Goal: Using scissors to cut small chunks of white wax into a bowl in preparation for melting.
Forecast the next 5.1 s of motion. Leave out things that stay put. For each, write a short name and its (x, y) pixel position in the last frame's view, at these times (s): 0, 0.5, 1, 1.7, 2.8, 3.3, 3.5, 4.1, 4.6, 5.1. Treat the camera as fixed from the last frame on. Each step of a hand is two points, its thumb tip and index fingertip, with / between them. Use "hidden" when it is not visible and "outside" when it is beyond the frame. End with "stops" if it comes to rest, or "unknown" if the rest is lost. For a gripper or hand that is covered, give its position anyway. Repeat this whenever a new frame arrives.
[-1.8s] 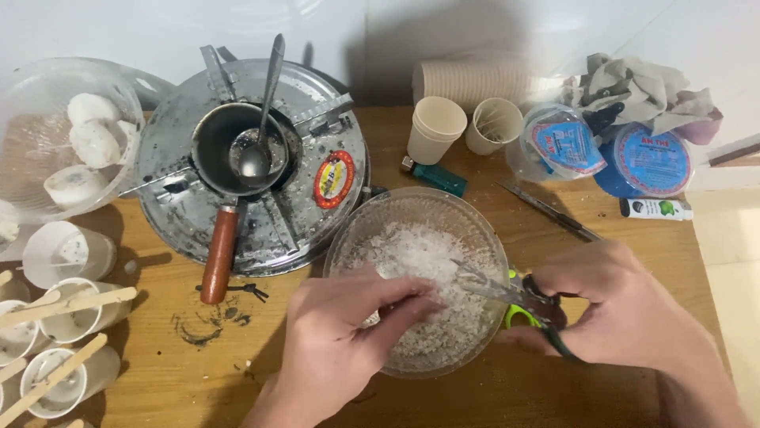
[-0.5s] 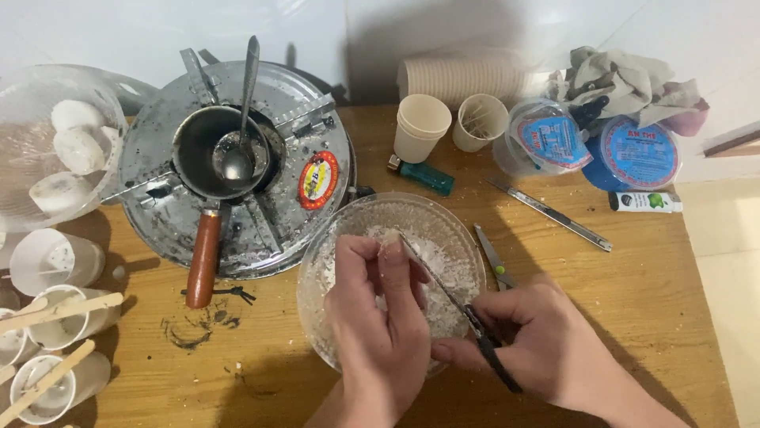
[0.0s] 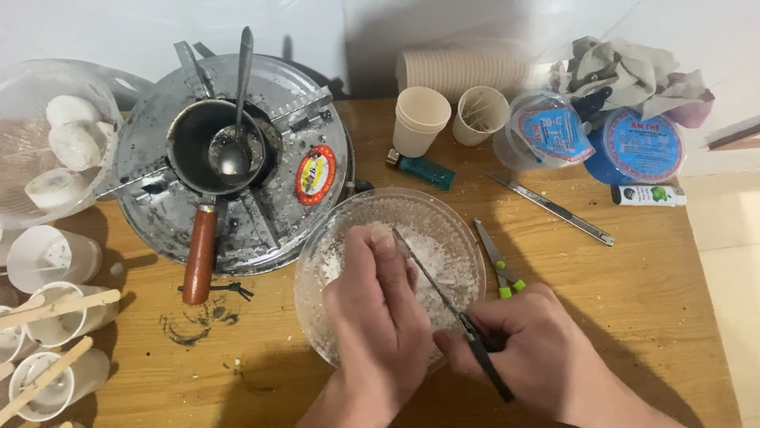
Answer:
black-handled scissors: (458, 317) (457, 323) (455, 323) (481, 345) (471, 365) (482, 361) (485, 352) (483, 355) (479, 349) (477, 343)
white wax chunk: hidden hidden hidden (358, 300) (393, 325) (393, 320) (397, 316) (414, 319) hidden hidden
left hand: (382, 243)/(400, 272) (387, 248)/(394, 272) (392, 245)/(395, 277) (431, 337)/(440, 275) (471, 372)/(483, 341) (473, 352)/(478, 340) (472, 345)/(482, 331) (468, 343)/(478, 320) (456, 343)/(461, 311) (452, 330)/(456, 300)
right hand: (438, 342)/(511, 352) (428, 356)/(502, 370) (435, 351)/(508, 363) (464, 377)/(541, 363) (484, 412)/(488, 371) (470, 403)/(530, 368) (470, 403)/(542, 367) (487, 409)/(544, 374) (463, 397)/(540, 363) (459, 392)/(538, 368)

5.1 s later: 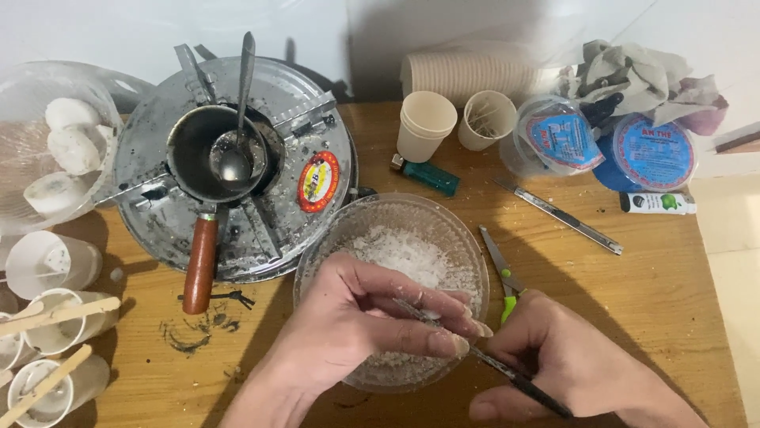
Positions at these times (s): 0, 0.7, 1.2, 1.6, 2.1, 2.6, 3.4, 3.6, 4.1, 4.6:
white wax chunk: hidden (394, 313) (399, 314) (390, 317) (382, 319) (380, 316) (390, 333) (383, 328) (392, 323) (389, 325)
left hand: (460, 349)/(463, 316) (453, 346)/(448, 310) (461, 350)/(463, 314) (456, 351)/(459, 330) (451, 348)/(449, 327) (451, 344)/(453, 322) (454, 361)/(461, 338) (451, 354)/(457, 342) (452, 350)/(460, 333) (454, 350)/(460, 329)
right hand: (466, 408)/(547, 384) (486, 419)/(545, 387) (478, 412)/(546, 376) (476, 420)/(545, 386) (473, 414)/(547, 380) (475, 414)/(546, 378) (478, 420)/(545, 382) (473, 413)/(547, 381) (490, 422)/(548, 390) (481, 413)/(544, 377)

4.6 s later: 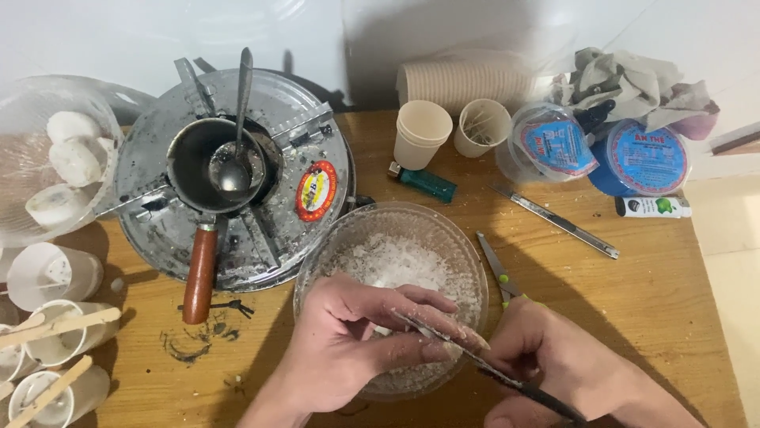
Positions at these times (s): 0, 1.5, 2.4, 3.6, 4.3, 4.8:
white wax chunk: (387, 331) (392, 340) hidden (415, 320) (413, 315) (412, 313)
left hand: (451, 354)/(457, 334) (464, 366)/(472, 346) (446, 351)/(463, 336) (439, 343)/(448, 346) (444, 333)/(466, 334) (442, 327)/(462, 338)
right hand: (479, 417)/(542, 380) (486, 427)/(547, 383) (491, 424)/(548, 381) (493, 421)/(545, 378) (506, 422)/(545, 373) (491, 417)/(547, 381)

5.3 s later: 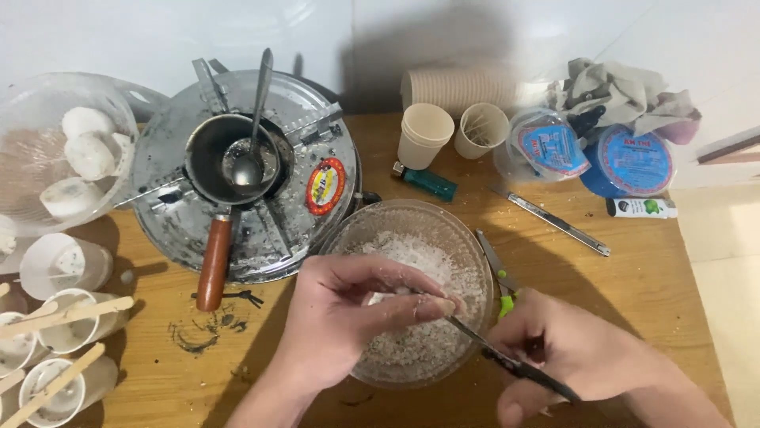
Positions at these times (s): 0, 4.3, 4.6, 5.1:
black-handled scissors: (487, 346) (427, 300) (419, 292) (437, 295)
left hand: (443, 305)/(438, 295) (412, 315)/(401, 318) (394, 312)/(392, 314) (391, 311)/(387, 305)
right hand: (497, 417)/(550, 372) (608, 376)/(653, 328) (453, 329)/(448, 287) (474, 317)/(465, 279)

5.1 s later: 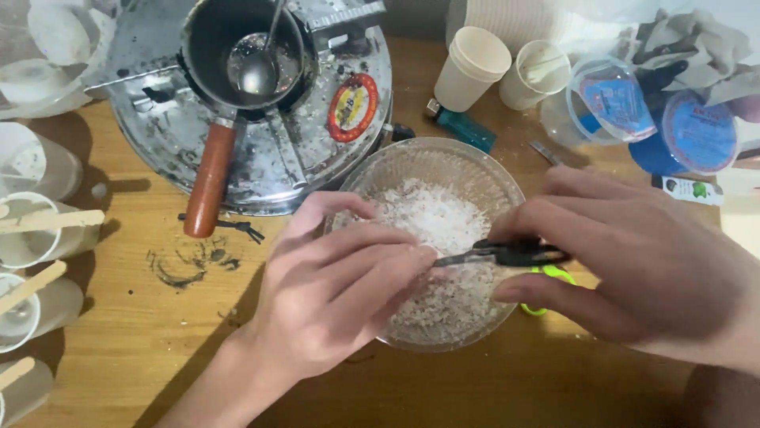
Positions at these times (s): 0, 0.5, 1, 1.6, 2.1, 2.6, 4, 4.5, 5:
black-handled scissors: (477, 256) (520, 254) (529, 271) (534, 275) (535, 278) (532, 266) (501, 234) (489, 254) (490, 249)
white wax chunk: (426, 263) (426, 264) (425, 261) (433, 259) (432, 256) (433, 245) (421, 230) (433, 249) (421, 240)
left hand: (428, 266)/(424, 259) (465, 302)/(427, 221) (428, 278)/(411, 252) (426, 273)/(409, 274) (424, 275)/(409, 271) (438, 268)/(427, 265) (434, 261)/(439, 261) (422, 271)/(428, 235) (411, 261)/(400, 273)
right hand: (514, 286)/(501, 245) (563, 287)/(562, 231) (588, 298)/(602, 267) (579, 310)/(636, 290) (590, 316)/(646, 297) (568, 314)/(617, 272) (527, 249)/(599, 226) (490, 287)/(547, 225) (485, 274)/(578, 243)

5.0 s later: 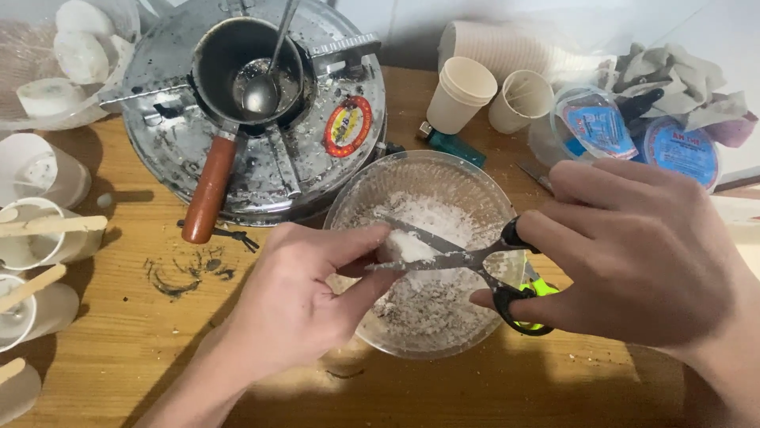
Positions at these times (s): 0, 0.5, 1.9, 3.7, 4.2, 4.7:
black-handled scissors: (475, 259) (485, 248) (526, 240) (443, 249) stops
white wax chunk: (407, 247) (402, 240) (403, 220) (417, 238) hidden hidden
left hand: (397, 268)/(387, 279) (397, 263)/(405, 239) (402, 235)/(398, 213) (411, 261)/(409, 261) (422, 264)/(405, 263) (410, 265)/(408, 262)
right hand: (470, 284)/(560, 253) (468, 285)/(546, 230) (549, 277)/(588, 244) unknown

